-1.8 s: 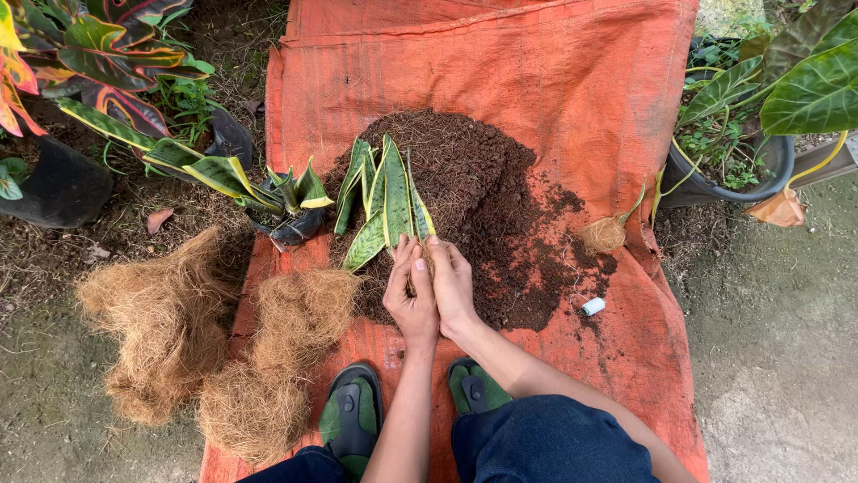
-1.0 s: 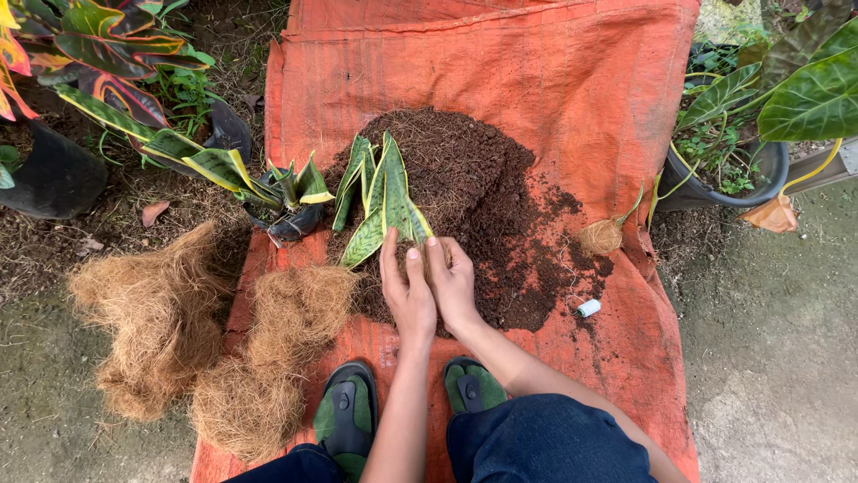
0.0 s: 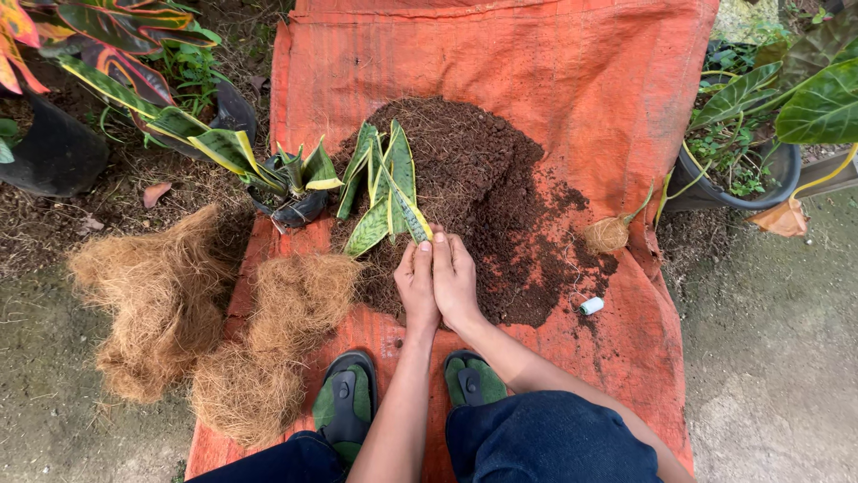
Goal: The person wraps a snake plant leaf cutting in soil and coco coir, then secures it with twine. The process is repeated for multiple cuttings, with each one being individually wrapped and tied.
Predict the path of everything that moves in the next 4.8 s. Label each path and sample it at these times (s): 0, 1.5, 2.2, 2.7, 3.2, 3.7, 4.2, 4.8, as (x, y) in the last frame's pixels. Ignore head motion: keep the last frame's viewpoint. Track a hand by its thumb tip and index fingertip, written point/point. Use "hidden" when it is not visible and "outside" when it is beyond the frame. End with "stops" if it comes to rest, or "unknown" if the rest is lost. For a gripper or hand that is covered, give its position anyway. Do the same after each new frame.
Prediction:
snake plant cutting in coco coir ball: (432, 258) (445, 261) (422, 254) (458, 258) (459, 265) (458, 261) (440, 259) (448, 262)
left hand: (425, 246)/(433, 229) (441, 237)/(445, 234) (413, 225)/(414, 221) (460, 240)/(462, 230) (459, 250)/(461, 245) (460, 249)/(462, 240) (411, 238)/(421, 211) (378, 275)/(400, 236)
right hand: (440, 240)/(427, 241) (481, 236)/(440, 223) (437, 235)/(432, 213) (494, 229)/(456, 229) (488, 236)/(451, 233) (483, 239)/(449, 231) (461, 226)/(434, 229) (487, 223)/(447, 233)

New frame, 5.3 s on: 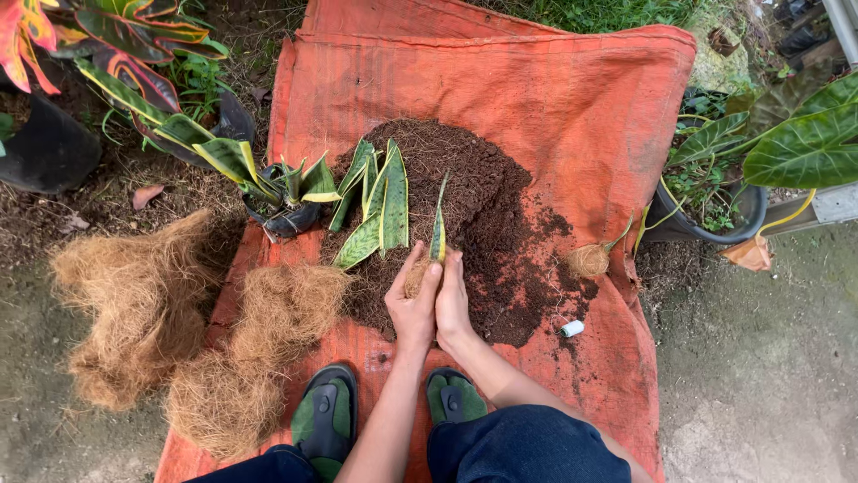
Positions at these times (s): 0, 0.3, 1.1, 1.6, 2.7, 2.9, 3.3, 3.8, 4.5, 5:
left hand: (436, 268)/(419, 244) (427, 264)/(429, 255) (419, 262)/(418, 238) (430, 267)/(424, 252) (434, 255)/(437, 249) (431, 256)/(432, 240) (423, 255)/(432, 237) (428, 260)/(429, 244) (404, 262)/(416, 256) (389, 264)/(408, 257)
right hand: (459, 256)/(432, 245) (470, 258)/(437, 243) (453, 253)/(432, 257) (448, 260)/(432, 241) (450, 252)/(428, 255) (447, 255)/(431, 254) (456, 252)/(437, 252) (450, 251)/(452, 232) (472, 250)/(442, 234) (556, 299)/(567, 298)

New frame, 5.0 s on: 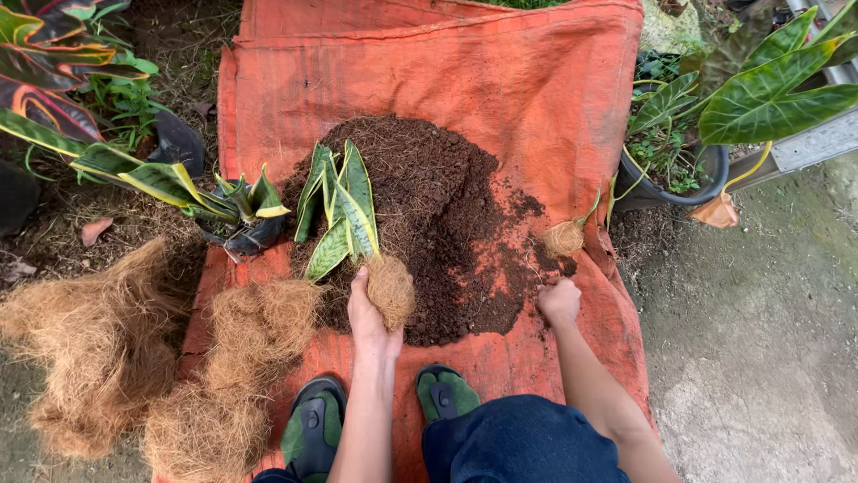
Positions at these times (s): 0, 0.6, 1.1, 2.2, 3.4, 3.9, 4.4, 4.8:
snake plant cutting in coco coir ball: (389, 287) (398, 296) (406, 302) (464, 286) (451, 319) (444, 310) (442, 307) (436, 307)
small spool of white twine: (557, 311) (556, 308) (537, 366) hidden hidden hidden hidden hidden
left hand: (362, 271)/(381, 261) (371, 275)/(391, 269) (385, 281)/(403, 278) (448, 261)/(464, 265) (440, 295)/(451, 302) (433, 289)/(442, 289) (428, 281)/(440, 282) (427, 288)/(433, 285)
right hand: (538, 284)/(549, 282) (561, 254)/(555, 255) (468, 285)/(464, 290) (512, 260)/(501, 264) (467, 255)/(461, 255) (462, 311)/(460, 313) (464, 326)/(464, 330) (469, 340)/(469, 343)

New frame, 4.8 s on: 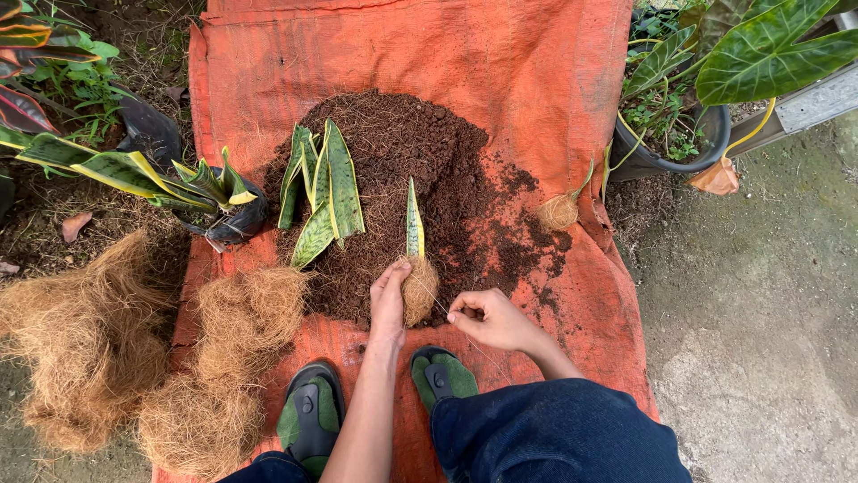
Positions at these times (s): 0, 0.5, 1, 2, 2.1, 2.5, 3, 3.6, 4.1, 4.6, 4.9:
snake plant cutting in coco coir ball: (418, 286) (415, 282) (435, 308) (416, 302) (409, 296) (399, 297) (385, 308) (381, 282) (393, 277) (408, 264) (428, 256)
left hand: (409, 267)/(415, 264) (402, 265)/(409, 260) (440, 287)/(438, 271) (422, 289)/(400, 264) (414, 281)/(393, 261) (411, 304)/(413, 290) (392, 323)/(398, 310) (361, 263)/(358, 257) (362, 266)/(381, 246) (385, 243)/(398, 234) (409, 245)/(404, 233)
right hand: (452, 318)/(452, 320) (458, 319)/(459, 326) (458, 302)/(446, 297) (433, 281)/(434, 284) (435, 279)/(433, 281) (450, 288)/(448, 292) (472, 281)/(469, 281) (434, 323)/(427, 332) (422, 288)/(415, 290) (427, 267)/(423, 271) (444, 251)/(439, 249)

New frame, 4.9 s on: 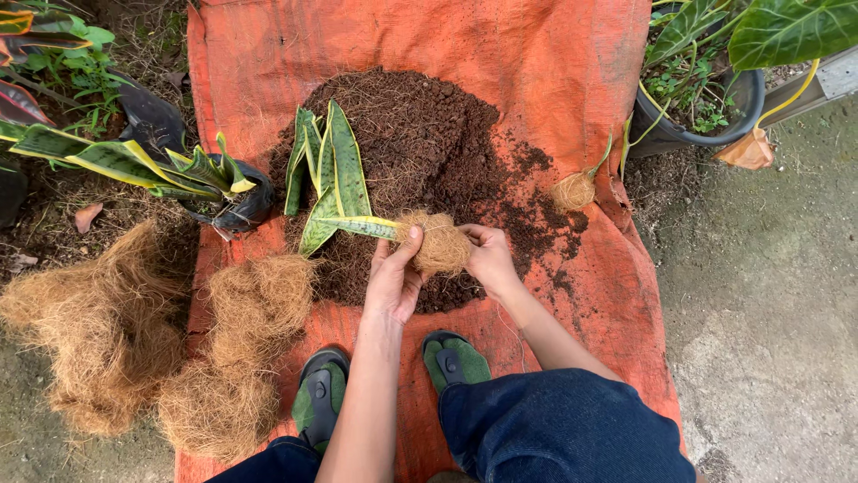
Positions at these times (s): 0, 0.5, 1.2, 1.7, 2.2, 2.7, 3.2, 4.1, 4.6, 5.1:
snake plant cutting in coco coir ball: (433, 243) (418, 232) (426, 273) (411, 237) (397, 250) (429, 278) (426, 241) (401, 224) (404, 236) (417, 252)
left hand: (413, 232)/(408, 219) (397, 224)/(400, 221) (425, 267)/(421, 256) (379, 229)/(386, 223) (391, 238)/(364, 230) (423, 269)/(422, 255) (398, 234)/(398, 228) (385, 229)/(377, 223) (393, 240)/(377, 230) (401, 260)/(389, 243)
right hand: (450, 236)/(445, 234) (432, 266)/(426, 262) (440, 234)/(436, 230) (441, 249)/(432, 240) (440, 271)/(432, 265) (437, 236)/(431, 228) (440, 249)/(428, 234) (407, 276)/(402, 270) (422, 252)/(421, 249) (441, 222)/(440, 218)

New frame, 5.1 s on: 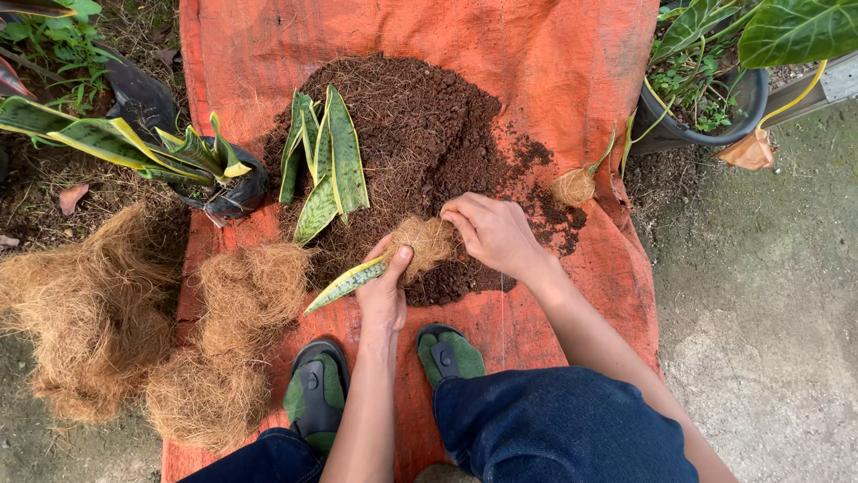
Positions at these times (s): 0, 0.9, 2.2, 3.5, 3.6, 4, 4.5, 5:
snake plant cutting in coco coir ball: (421, 244) (405, 231) (428, 272) (395, 243) (398, 240) (421, 240) (423, 253) (407, 258)
left hand: (405, 253)/(391, 235) (383, 233)/(376, 229) (418, 270)/(411, 238) (362, 244)/(373, 241) (366, 244)/(376, 241) (405, 245)/(385, 228) (432, 279)/(411, 241) (430, 274)/(387, 227)
right hand: (449, 215)/(448, 211) (434, 257)/(433, 254) (451, 230)/(445, 228) (433, 267)/(427, 264) (428, 273)/(424, 269) (439, 264)/(438, 268) (452, 253)/(450, 264) (433, 264)/(430, 269)

